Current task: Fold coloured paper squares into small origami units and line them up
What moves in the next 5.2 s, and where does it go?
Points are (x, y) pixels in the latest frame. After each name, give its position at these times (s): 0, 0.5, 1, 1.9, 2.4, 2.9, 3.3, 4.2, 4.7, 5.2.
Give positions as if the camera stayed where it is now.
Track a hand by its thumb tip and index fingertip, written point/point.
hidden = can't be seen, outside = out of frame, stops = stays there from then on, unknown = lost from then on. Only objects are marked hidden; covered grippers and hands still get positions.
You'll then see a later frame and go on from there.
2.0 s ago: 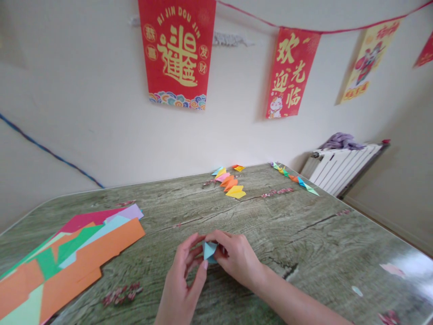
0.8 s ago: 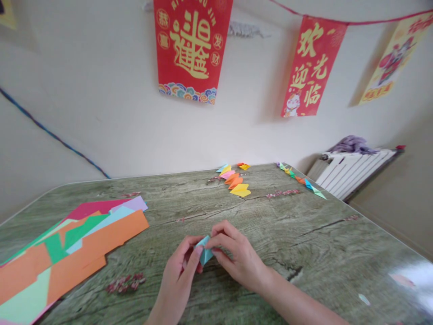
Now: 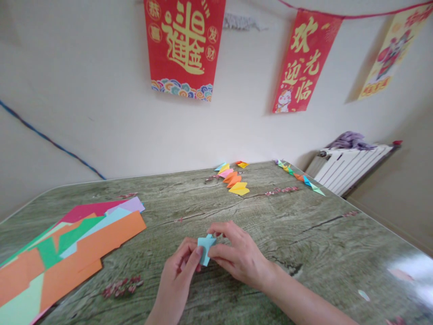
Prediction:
left hand: (204, 247)/(202, 265) (200, 243)/(204, 255) (202, 244)/(206, 249) (207, 248)/(211, 247) (208, 250)/(211, 248) (209, 251)/(209, 253) (199, 242)/(196, 233) (197, 239)/(199, 231) (200, 241)/(205, 232) (203, 243)/(204, 232)
right hand: (213, 252)/(210, 259) (214, 246)/(209, 245) (210, 251)/(208, 254) (216, 250)/(217, 249) (215, 246)/(214, 242) (214, 246)/(211, 238) (219, 241)/(207, 241) (214, 245)/(206, 241) (209, 252)/(207, 254) (211, 250)/(209, 253)

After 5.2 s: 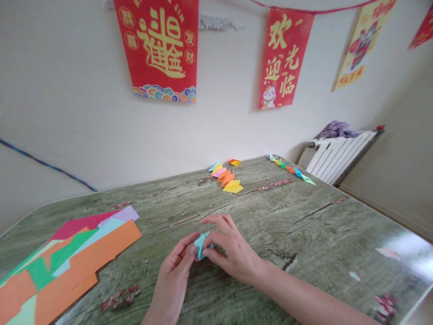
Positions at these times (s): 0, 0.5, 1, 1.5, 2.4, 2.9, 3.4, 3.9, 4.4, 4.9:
left hand: (197, 245)/(199, 234) (196, 246)/(198, 235) (202, 249)/(200, 235) (201, 251)/(197, 235) (198, 249)/(198, 257) (200, 250)/(202, 257) (202, 251)/(200, 262) (205, 251)/(209, 256) (207, 252)/(212, 262) (203, 251)/(207, 263)
right hand: (205, 251)/(204, 254) (206, 253)/(205, 255) (210, 250)/(209, 245) (212, 246)/(206, 238) (201, 247)/(206, 244) (201, 243)/(208, 251) (201, 243)/(207, 251) (204, 238)/(209, 246) (203, 240)/(210, 250) (200, 248)/(210, 253)

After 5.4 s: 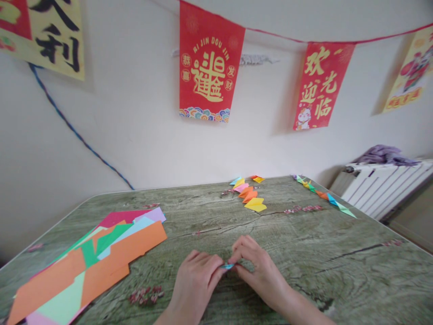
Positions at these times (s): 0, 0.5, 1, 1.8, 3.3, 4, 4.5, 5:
left hand: (221, 266)/(222, 274) (211, 270)/(221, 274) (219, 270)/(223, 275) (213, 264)/(215, 270) (209, 262)/(214, 265) (217, 261)/(221, 261) (217, 271)/(224, 271) (219, 271)/(222, 277)
right hand: (236, 264)/(232, 269) (238, 269)/(226, 271) (232, 272)/(227, 272) (230, 260)/(230, 266) (232, 257)/(232, 254) (228, 264)/(228, 254) (232, 262)/(229, 267) (233, 270)/(233, 273)

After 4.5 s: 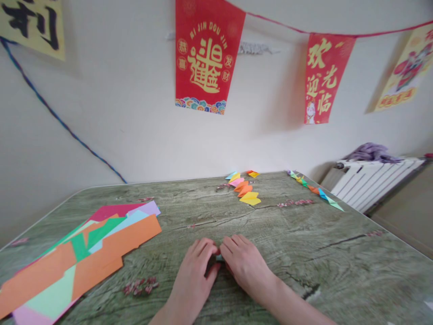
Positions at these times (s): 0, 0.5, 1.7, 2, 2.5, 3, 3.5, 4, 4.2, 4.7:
left hand: (211, 262)/(218, 262) (213, 262)/(216, 268) (205, 262)/(220, 257) (204, 263)/(221, 257) (214, 262)/(220, 252) (220, 253)/(224, 248) (221, 252)/(228, 250) (222, 253)/(231, 250) (223, 254)/(230, 247) (219, 261)/(224, 240)
right hand: (226, 254)/(223, 258) (227, 261)/(227, 264) (230, 254)/(224, 255) (242, 257)/(226, 253) (226, 258)/(222, 256) (221, 259)/(220, 252) (221, 260)/(220, 252) (223, 263)/(220, 255) (225, 261)/(220, 253) (228, 258)/(219, 252)

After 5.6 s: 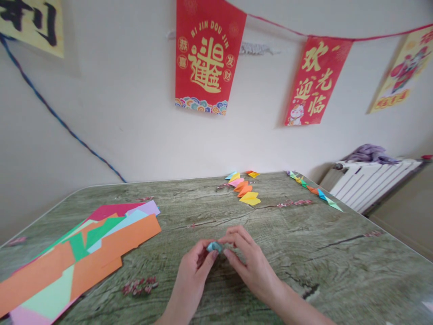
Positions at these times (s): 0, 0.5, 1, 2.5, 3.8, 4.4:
light blue origami paper: (214, 247) (223, 257) (226, 257) (222, 252) (218, 251) (219, 257)
left hand: (220, 249)/(221, 247) (224, 260)/(222, 245) (230, 262)/(227, 270) (225, 262)/(221, 256) (216, 253)/(213, 258) (217, 252)/(208, 253)
right hand: (226, 251)/(217, 246) (220, 252)/(223, 258) (223, 245)/(231, 256) (220, 249)/(226, 255) (219, 254)/(224, 257) (219, 257)/(225, 244)

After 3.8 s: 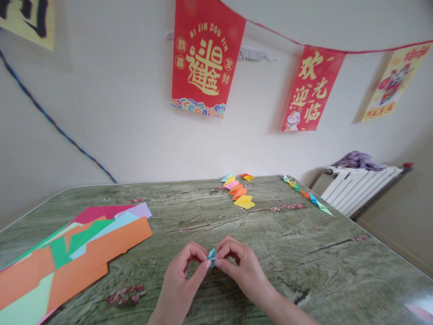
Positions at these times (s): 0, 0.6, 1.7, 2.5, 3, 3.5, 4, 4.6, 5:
left hand: (209, 259)/(206, 265) (211, 258)/(201, 259) (210, 251)/(206, 265) (219, 266)/(217, 271) (217, 260)/(217, 272) (213, 259)/(212, 274) (213, 261)/(208, 277) (213, 262)/(210, 271) (212, 266)/(213, 258)
right hand: (213, 260)/(218, 263) (212, 264)/(218, 250) (224, 259)/(212, 261) (215, 263)/(220, 265) (214, 259)/(224, 258) (214, 263)/(216, 264) (214, 262)/(220, 271) (219, 258)/(217, 262) (222, 258)/(220, 264)

